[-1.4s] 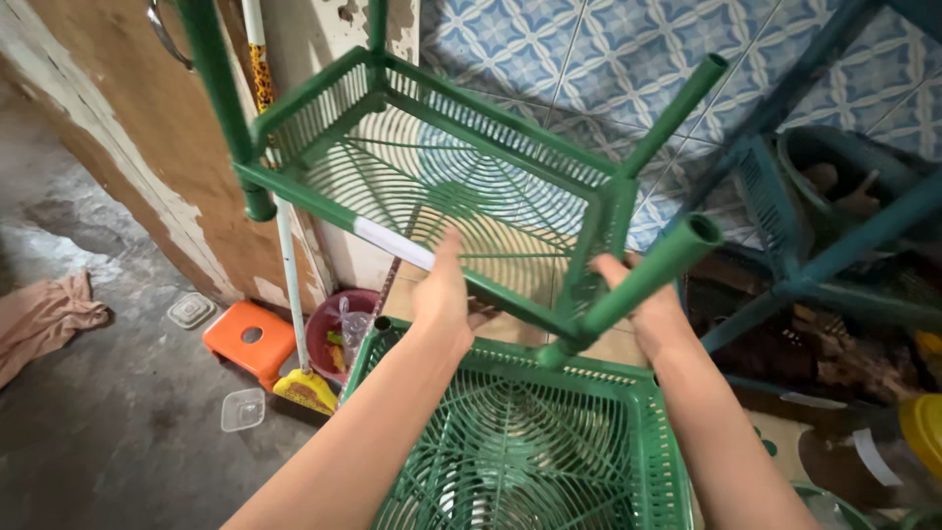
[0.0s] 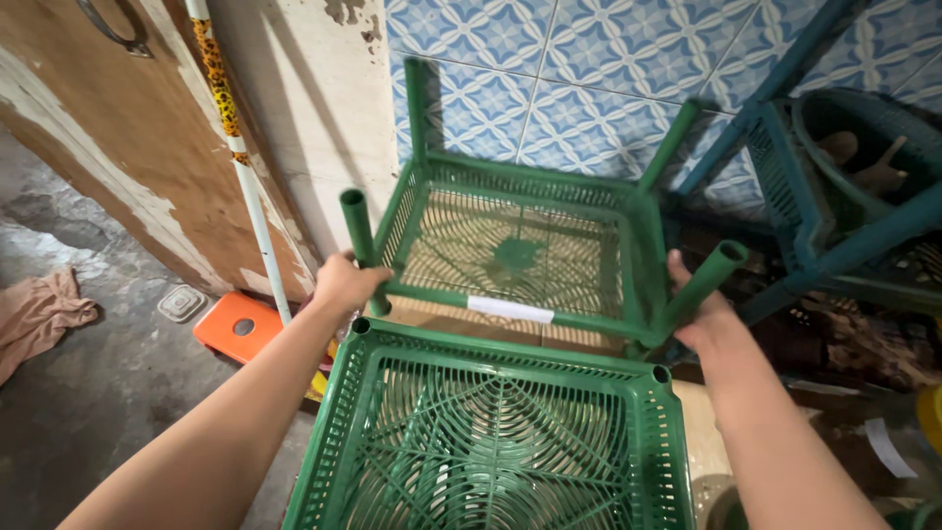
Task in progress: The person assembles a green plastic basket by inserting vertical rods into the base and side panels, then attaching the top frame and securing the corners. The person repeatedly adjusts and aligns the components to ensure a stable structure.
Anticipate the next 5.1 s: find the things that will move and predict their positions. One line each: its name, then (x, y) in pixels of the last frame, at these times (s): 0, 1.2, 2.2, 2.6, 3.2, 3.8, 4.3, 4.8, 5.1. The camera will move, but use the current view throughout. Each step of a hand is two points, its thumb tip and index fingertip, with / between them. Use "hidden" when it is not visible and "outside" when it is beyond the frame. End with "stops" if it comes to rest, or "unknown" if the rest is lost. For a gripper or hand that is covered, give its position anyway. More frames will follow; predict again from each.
green plastic basket with four upright rods: (515, 253) (517, 258) (518, 261) (518, 265) (513, 287) stops
green plastic basket tray without rods: (493, 456) (493, 456) (493, 456) (493, 456) (493, 456) (492, 486) (496, 496) (497, 491) (502, 489)
left hand: (387, 276)/(371, 269) (392, 261)/(367, 268) (396, 257)/(374, 259) (396, 264)/(370, 269) (358, 350)/(331, 329) (316, 514)/(304, 489) outside/(303, 504) (324, 527)/(305, 517) (324, 526)/(309, 496)
right hand: (674, 252)/(642, 264) (704, 288)/(693, 281) (705, 279)/(701, 264) (703, 284)/(700, 269) (659, 365)/(689, 344) (651, 483)/(685, 469) (662, 484)/(677, 475) (666, 484)/(681, 475) (679, 486)/(693, 467)

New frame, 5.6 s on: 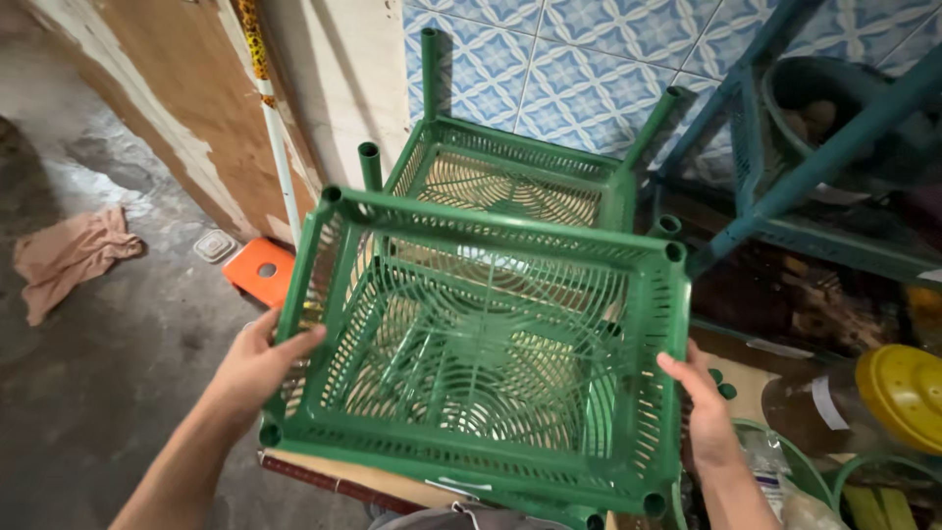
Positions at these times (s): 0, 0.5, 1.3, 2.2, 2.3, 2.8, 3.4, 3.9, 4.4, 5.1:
green plastic basket tray without rods: (480, 346) (482, 332) (506, 344) (525, 232) (533, 199) (552, 105) (561, 108) (567, 111) stops
left hand: (316, 333)/(317, 322) (295, 328)/(304, 311) (317, 335)/(336, 327) (314, 172)/(328, 178) (320, 132)/(332, 144) (361, 12)/(367, 33) (401, 21)/(409, 36) (403, 47)/(417, 64) (405, 50)/(417, 61) (414, 36)/(434, 47)
right hand: (665, 356)/(649, 331) (682, 366)/(671, 325) (729, 398)/(697, 385) (819, 299)/(745, 284) (847, 304)/(767, 276) (767, 190)/(802, 140) (758, 165)/(788, 127) (758, 171)/(783, 139) (751, 179)/(773, 146) (765, 173)/(794, 154)

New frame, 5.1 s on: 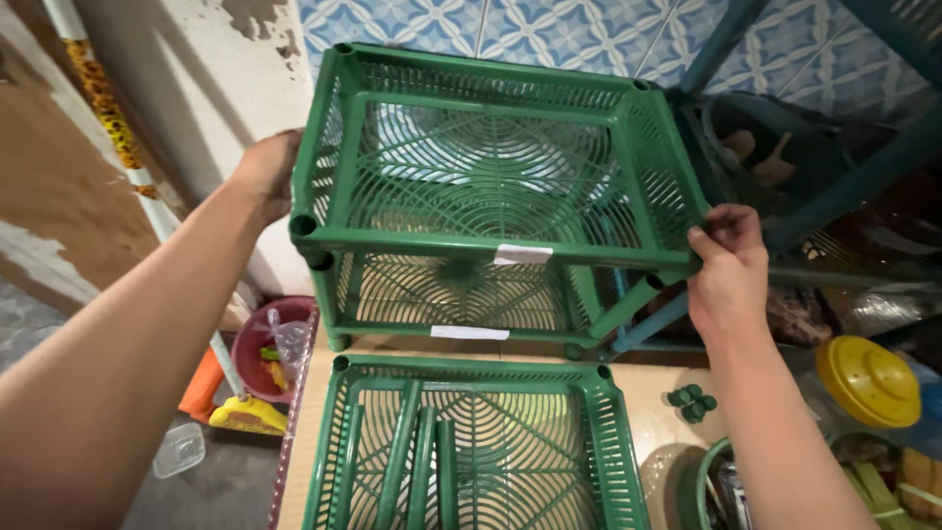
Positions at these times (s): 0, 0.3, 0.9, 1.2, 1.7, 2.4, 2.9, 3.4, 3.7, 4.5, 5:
green plastic basket with four upright rods: (464, 277) (469, 279) (454, 275) (455, 274) (466, 292) (465, 279) (464, 249) (435, 252) (415, 249) (385, 256) (385, 261)
green plastic basket tray without rods: (492, 172) (495, 177) (489, 169) (492, 168) (503, 185) (507, 186) (508, 189) (515, 212) (512, 213) (468, 200) (384, 180)
left hand: (316, 128)/(340, 132) (334, 112)/(353, 119) (303, 78)/(339, 79) (340, 82)/(359, 80) (353, 109)/(351, 98) (356, 122)/(362, 120) (377, 115)/(385, 110) (322, 69)/(374, 85) (322, 67)/(362, 96) (323, 65)/(363, 105) (328, 84)/(370, 99)
right hand: (691, 233)/(715, 216) (690, 235)/(713, 221) (688, 233)/(711, 226) (695, 238)/(715, 226) (690, 229)/(705, 213) (700, 242)/(713, 227) (706, 251)/(713, 232) (709, 248)/(726, 231) (695, 253)/(732, 252) (313, 179)/(354, 158) (332, 123)/(352, 111)

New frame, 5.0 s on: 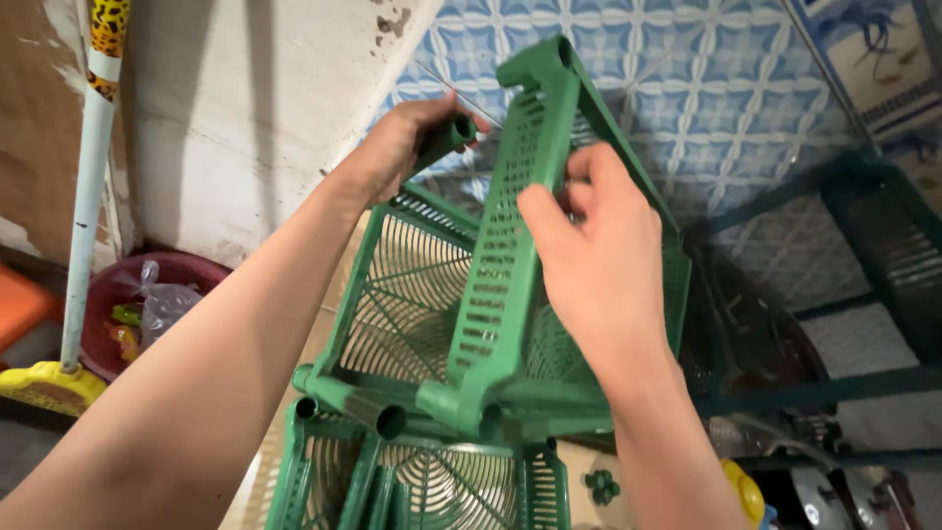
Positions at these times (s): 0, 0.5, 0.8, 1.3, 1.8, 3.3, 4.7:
green plastic basket with four upright rods: (434, 317) (436, 326) (434, 323) (431, 325) (458, 317) (541, 383) (621, 428)
green plastic basket tray without rods: (559, 280) (556, 291) (552, 287) (542, 285) (591, 306) (852, 431) (903, 469)
left hand: (451, 91)/(482, 129) (458, 126)/(481, 124) (456, 131)/(474, 125) (461, 132)/(480, 128) (472, 138)/(494, 138) (827, 203)/(762, 129) (888, 260)/(820, 188)
right hand: (532, 190)/(548, 182) (509, 207)/(522, 201) (497, 205)/(524, 211) (487, 234)/(542, 135) (573, 224)/(615, 101) outside (927, 477)/outside

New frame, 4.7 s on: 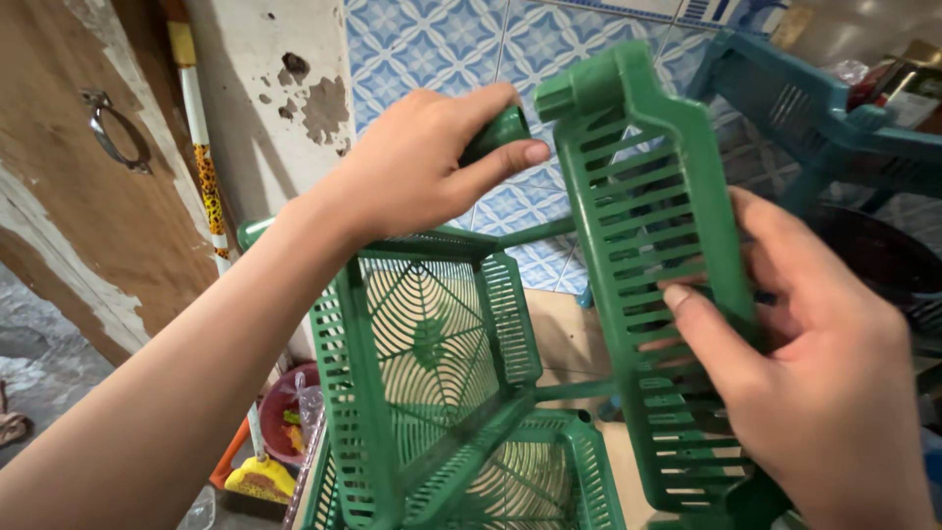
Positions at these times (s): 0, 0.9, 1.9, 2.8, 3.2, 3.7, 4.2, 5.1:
green plastic basket with four upright rods: (428, 343) (393, 346) (407, 374) (408, 399) (403, 371) (391, 333) (379, 337) (399, 333)
green plastic basket tray without rods: (662, 294) (612, 300) (664, 359) (645, 365) (628, 353) (524, 270) (451, 280) (426, 297)
left hand: (544, 155)/(495, 134) (526, 166)/(473, 133) (582, 224)/(513, 212) (558, 233)/(501, 212) (546, 207)/(504, 176) (397, 115)/(388, 118) (228, 95)/(280, 158) (214, 132)/(245, 155)
right hand: (679, 292)/(702, 191) (632, 303)/(650, 206) (656, 180)/(645, 140) (637, 189)/(619, 147) (599, 183)/(577, 124) (663, 188)/(660, 168) (619, 228)/(597, 250) (566, 203)/(553, 212)

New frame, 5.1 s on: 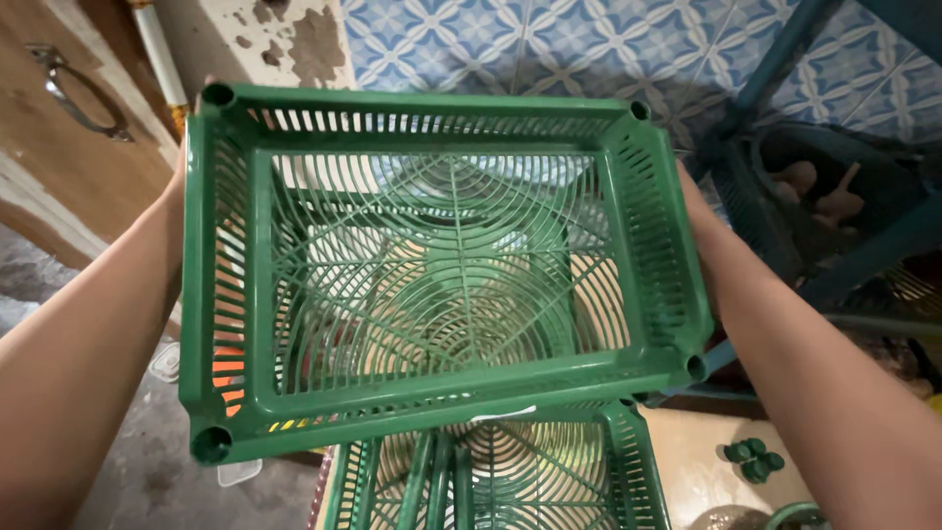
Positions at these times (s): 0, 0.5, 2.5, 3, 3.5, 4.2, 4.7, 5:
green plastic basket with four upright rods: (427, 302) (480, 292) (498, 327) (494, 324) (494, 324) (494, 324) (493, 325) (491, 312)
green plastic basket tray without rods: (453, 265) (481, 260) hidden hidden (507, 160) (395, 148) (178, 214) (186, 217)
left hand: (204, 76)/(243, 103) (291, 118)/(308, 134) unknown
right hand: (630, 146)/(611, 159) (711, 145)/(685, 138) (660, 109)/(669, 99) (725, 71)/(683, 55) (733, 146)/(743, 88) (879, 223)/(766, 174) (659, 348)/(683, 305) (649, 333)/(662, 302)

